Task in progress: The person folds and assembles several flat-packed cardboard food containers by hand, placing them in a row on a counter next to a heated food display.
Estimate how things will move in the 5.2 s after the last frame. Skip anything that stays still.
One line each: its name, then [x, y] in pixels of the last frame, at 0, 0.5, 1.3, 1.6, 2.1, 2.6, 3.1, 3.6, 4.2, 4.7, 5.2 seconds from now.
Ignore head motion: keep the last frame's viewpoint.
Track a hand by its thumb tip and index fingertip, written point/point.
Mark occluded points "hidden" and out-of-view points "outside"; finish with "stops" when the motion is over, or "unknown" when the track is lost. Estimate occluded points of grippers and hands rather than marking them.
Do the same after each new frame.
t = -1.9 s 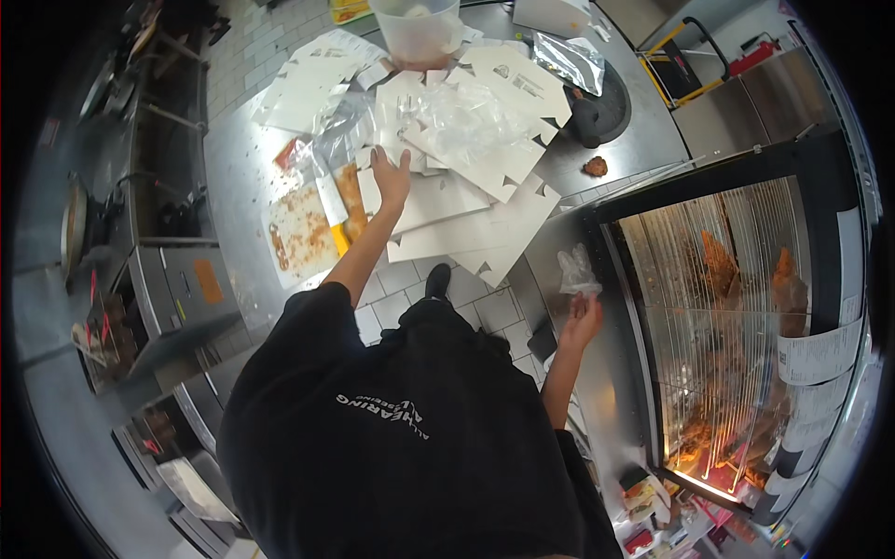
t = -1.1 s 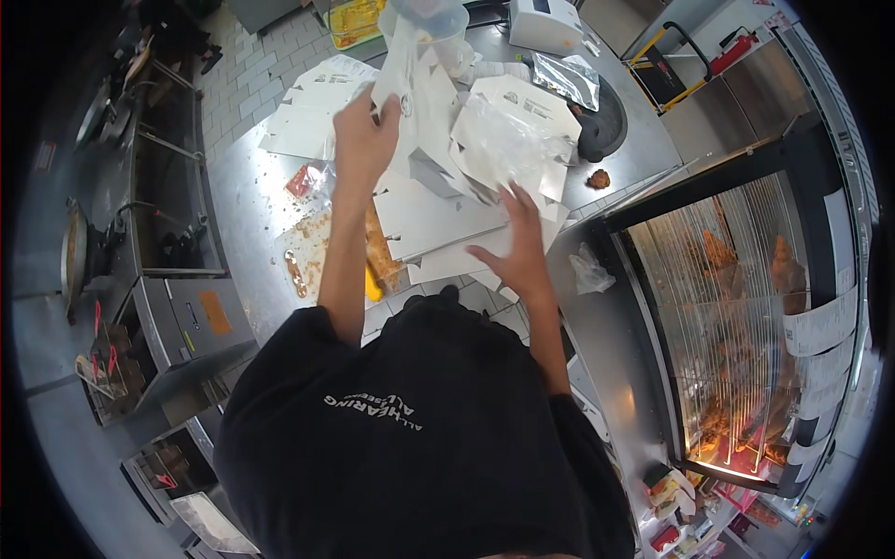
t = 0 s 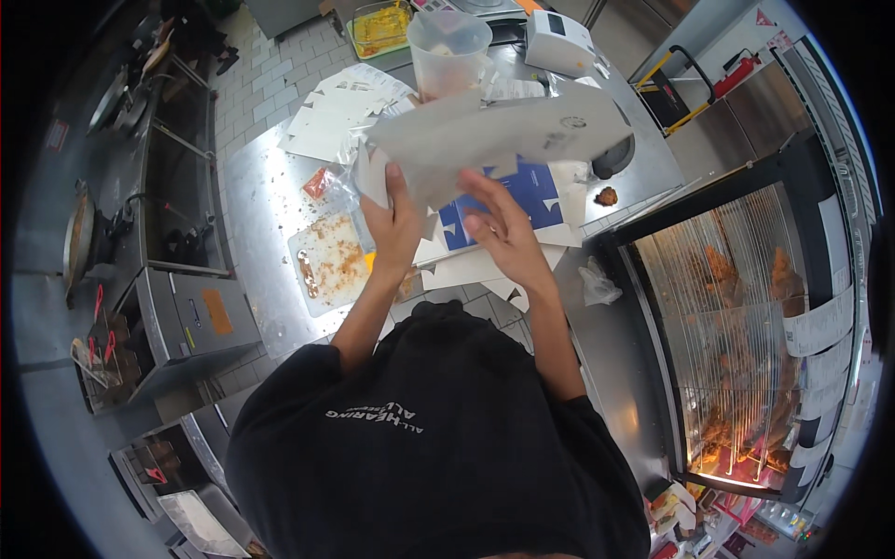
blue and orange cardboard food box: [482, 137] [464, 175] [477, 172] [475, 181] [552, 127] [611, 173] [679, 226] [645, 225] [625, 234] [596, 222] [572, 232]
blue and orange cardboard food box: [475, 140] [457, 174] [468, 172] [467, 182] [415, 161] hidden hidden hidden hidden hidden hidden
left hand: [396, 165]/[396, 147] [461, 208]/[448, 154] [472, 209]/[464, 154] [458, 195]/[465, 164] [483, 179]/[453, 125] [526, 239]/[549, 218] [568, 231]/[572, 197] [559, 257]/[607, 256] [584, 218]/[607, 179] [559, 180]/[551, 141] [521, 193]/[519, 162]
right hand: [466, 220]/[469, 176] [456, 226]/[459, 175] [467, 227]/[474, 180] [476, 220]/[478, 182] [554, 204]/[554, 180] [588, 213]/[588, 200] [678, 232]/[641, 213] [703, 253]/[682, 214] [619, 226]/[619, 212] [619, 229]/[648, 233] [643, 249]/[638, 241]

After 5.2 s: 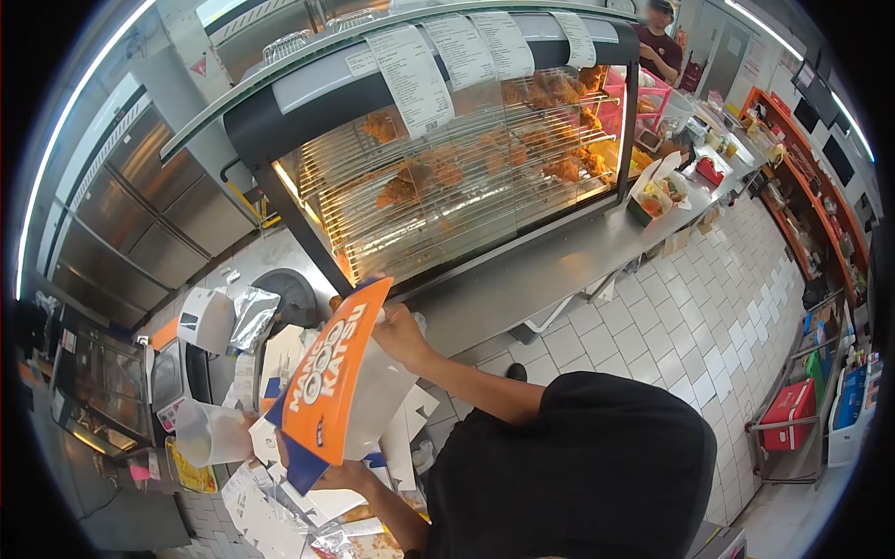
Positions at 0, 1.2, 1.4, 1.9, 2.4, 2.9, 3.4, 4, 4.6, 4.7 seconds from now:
blue and orange cardboard food box: [344, 389] [479, 289] [518, 289] [631, 223] [659, 234] [631, 254] [567, 252] stops
blue and orange cardboard food box: hidden hidden hidden [309, 464] [309, 464] [309, 464] [309, 464] [303, 454] [271, 452] [296, 420]
left hand: [304, 446]/[284, 435] [454, 326]/[435, 312] [504, 304]/[478, 293] [631, 323]/[626, 304] [624, 281]/[622, 250] [609, 249]/[594, 226] [360, 434]/[349, 445] [315, 492]/[334, 522] [298, 477]/[281, 474] [367, 449]/[333, 431]
right hand: [355, 320]/[353, 316] [511, 284]/[518, 293] [516, 276]/[527, 293] [623, 234]/[613, 231] [640, 230]/[626, 235] [617, 238]/[611, 217] [590, 268]/[576, 272] [535, 329]/[535, 323] [457, 385]/[442, 379] [433, 389]/[406, 385]

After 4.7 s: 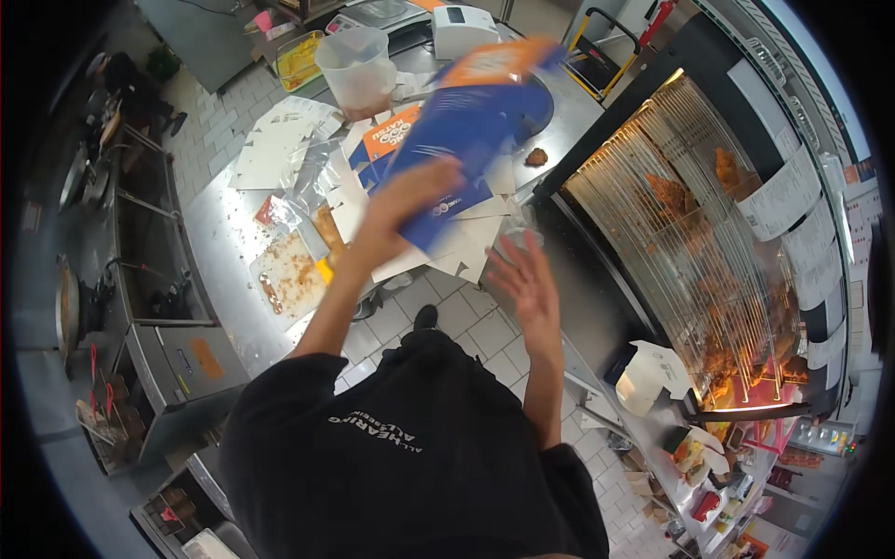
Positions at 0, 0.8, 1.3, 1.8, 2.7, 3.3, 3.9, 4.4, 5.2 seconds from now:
blue and orange cardboard food box: [459, 140] [625, 339] [631, 312] [647, 358] [596, 296] [592, 305] [584, 303] [623, 328] [643, 324]
left hand: [442, 224]/[459, 183] [561, 367]/[591, 335] [566, 361]/[605, 363] [602, 357]/[641, 329] [538, 242]/[537, 222] [565, 271]/[554, 236] [584, 287]/[583, 271] [591, 318]/[601, 296] [613, 343]/[616, 311]
right hand: [532, 279]/[522, 249] [642, 328]/[636, 312] [668, 345]/[652, 327] [640, 338]/[653, 322] [602, 333]/[617, 320] [615, 323]/[617, 304] [584, 347]/[620, 321] [629, 356]/[641, 342] [630, 337]/[632, 325]

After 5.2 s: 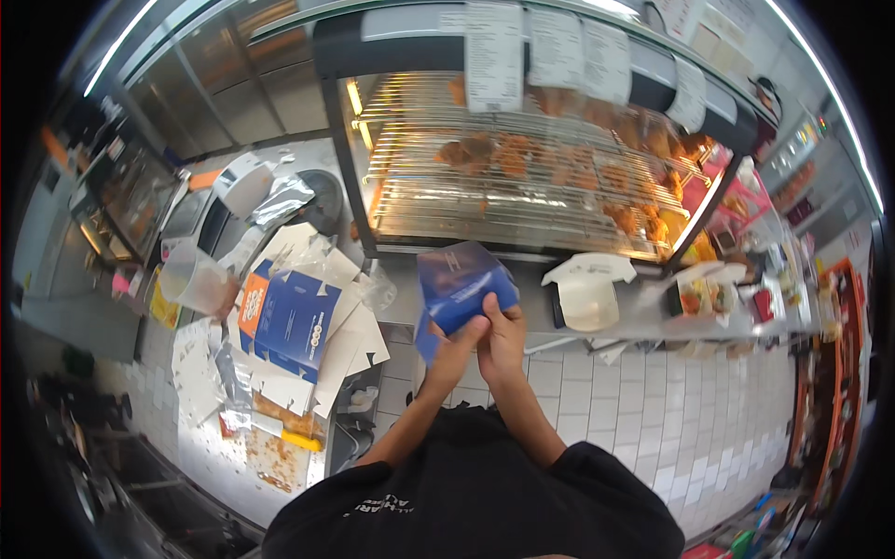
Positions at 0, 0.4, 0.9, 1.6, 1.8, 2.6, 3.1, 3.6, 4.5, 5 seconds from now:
blue and orange cardboard food box: [464, 286] [514, 259] [501, 303] [484, 284] [481, 308] [516, 302] [514, 283] [514, 283] [514, 283] hidden
blue and orange cardboard food box: [287, 319] [287, 319] [287, 319] [287, 319] [287, 319] [274, 321] [211, 307] [677, 413] [790, 471] [801, 484]
left hand: [478, 315]/[460, 291] [438, 378]/[457, 376] [486, 359]/[491, 314] [458, 315]/[453, 281] [457, 314]/[455, 270] [319, 338]/[299, 308] [207, 343]/[199, 329] [603, 457]/[630, 431] [769, 470]/[782, 463] [788, 485]/[796, 485]
right hand: [486, 297]/[485, 286] [503, 282]/[501, 273] [522, 284]/[507, 282] [489, 294]/[480, 306] [504, 315]/[519, 320] [542, 330]/[533, 330] [522, 350]/[524, 348] [681, 485]/[647, 425] [771, 478]/[769, 468] [787, 493]/[785, 488]

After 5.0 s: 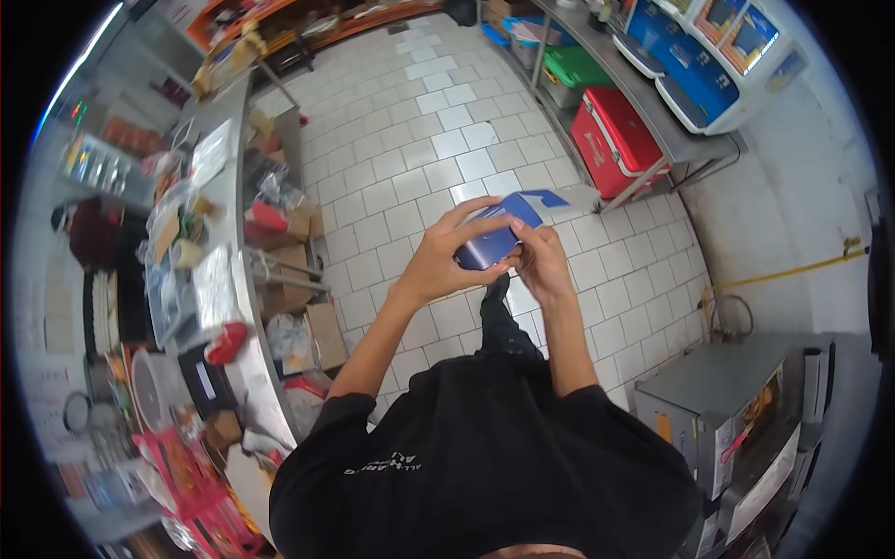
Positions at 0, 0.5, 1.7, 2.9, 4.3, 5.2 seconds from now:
blue and orange cardboard food box: [503, 231] [535, 48] outside outside outside [394, 209]
pink and white paper-wrapped rice portion: hidden hidden outside [588, 10] outside [390, 162]
left hand: [502, 262]/[504, 216] [512, 82]/[515, 49] outside outside [509, 5]/[528, 12] [428, 192]/[413, 203]
right hand: [524, 217]/[509, 215] [534, 62]/[540, 65] outside [579, 7]/[590, 3] outside/[503, 4] [376, 234]/[381, 247]

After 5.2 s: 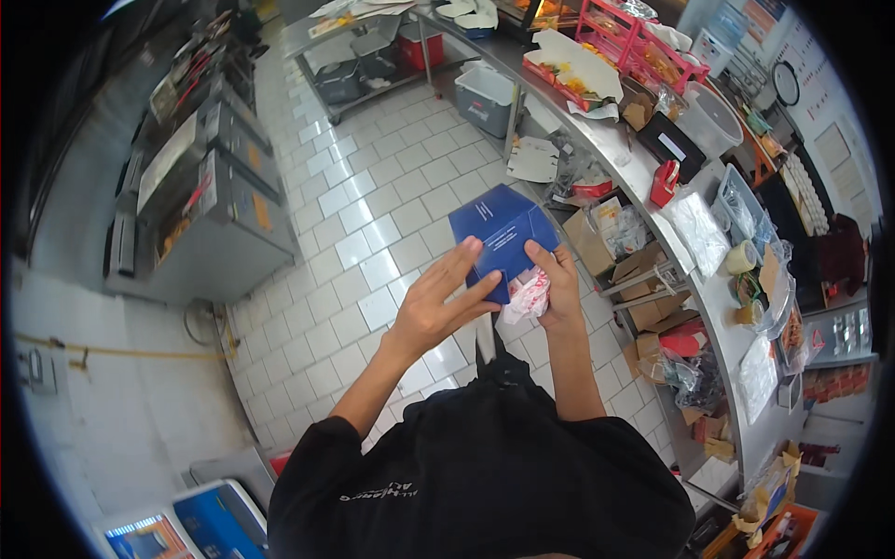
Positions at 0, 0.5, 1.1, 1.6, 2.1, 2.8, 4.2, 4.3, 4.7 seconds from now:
blue and orange cardboard food box: [503, 240] [482, 57] [428, 24] [511, 55] [509, 54] [488, 16] stops
flat white cardboard box blank: hidden hidden outside outside outside [395, 3] outside outside outside
pink and white paper-wrapped rice portion: [526, 296] [490, 76] [456, 20] [486, 56] [499, 30] hidden hidden hidden hidden
left hand: [490, 308]/[495, 271] [467, 98]/[468, 76] [430, 22]/[435, 19] [454, 21]/[457, 28] [421, 36]/[422, 41] [370, 13]/[361, 15] outside outside outside
right hand: [527, 245]/[520, 239] [492, 62]/[489, 64] [452, 45]/[462, 36] [507, 74]/[503, 83] [510, 58]/[522, 60] [472, 17]/[479, 21] outside outside outside

